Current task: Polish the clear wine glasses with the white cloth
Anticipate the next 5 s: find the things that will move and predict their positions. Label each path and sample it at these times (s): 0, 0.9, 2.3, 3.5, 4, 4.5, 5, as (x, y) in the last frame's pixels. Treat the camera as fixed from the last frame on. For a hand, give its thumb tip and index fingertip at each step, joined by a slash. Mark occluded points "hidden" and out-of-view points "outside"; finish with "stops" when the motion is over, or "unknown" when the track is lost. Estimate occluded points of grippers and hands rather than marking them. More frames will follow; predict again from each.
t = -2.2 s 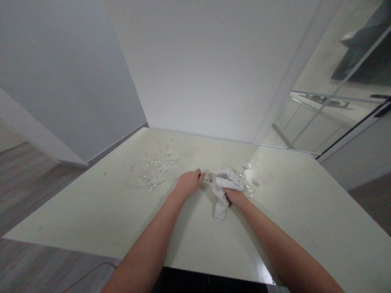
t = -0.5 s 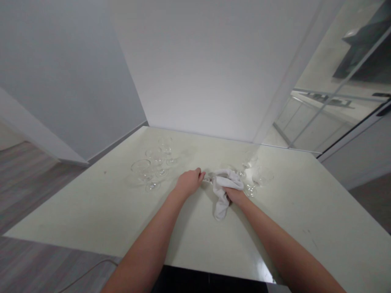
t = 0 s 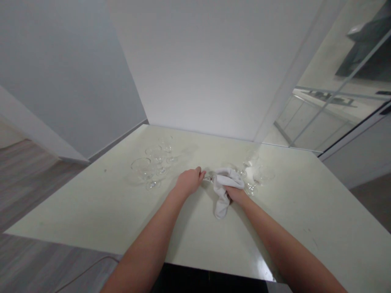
right hand: (219, 181)/(217, 175) (220, 181)/(218, 177) (220, 181)/(218, 178) (220, 181)/(218, 176) (227, 174)/(225, 172) unknown

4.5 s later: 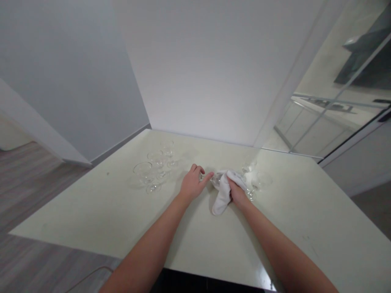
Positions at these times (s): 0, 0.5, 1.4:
clear wine glass: (219, 179) (216, 183) (215, 188)
left hand: (211, 174)/(205, 175) (203, 169)/(200, 178) (206, 169)/(206, 173)

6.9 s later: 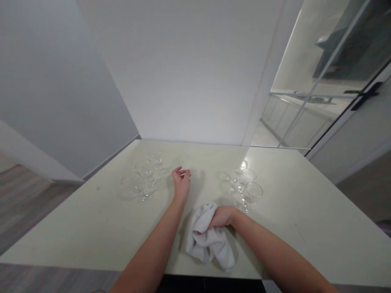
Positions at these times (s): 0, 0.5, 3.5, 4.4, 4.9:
clear wine glass: (157, 161) (157, 161) (202, 188) (204, 188) (206, 191)
left hand: (188, 169)/(182, 166) (173, 165)/(158, 165) (189, 168)/(190, 183) (192, 173)/(190, 184) (190, 172)/(190, 184)
right hand: (196, 235)/(192, 224) (203, 233)/(198, 226) (201, 196)/(201, 183) (213, 181)/(211, 181) (203, 194)/(201, 187)

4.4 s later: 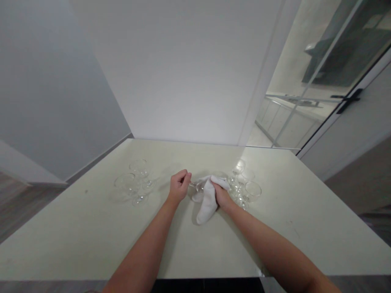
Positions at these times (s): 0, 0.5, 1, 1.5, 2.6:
right hand: (211, 181)/(209, 181) (202, 194)/(199, 187) (202, 194)/(201, 193) unknown

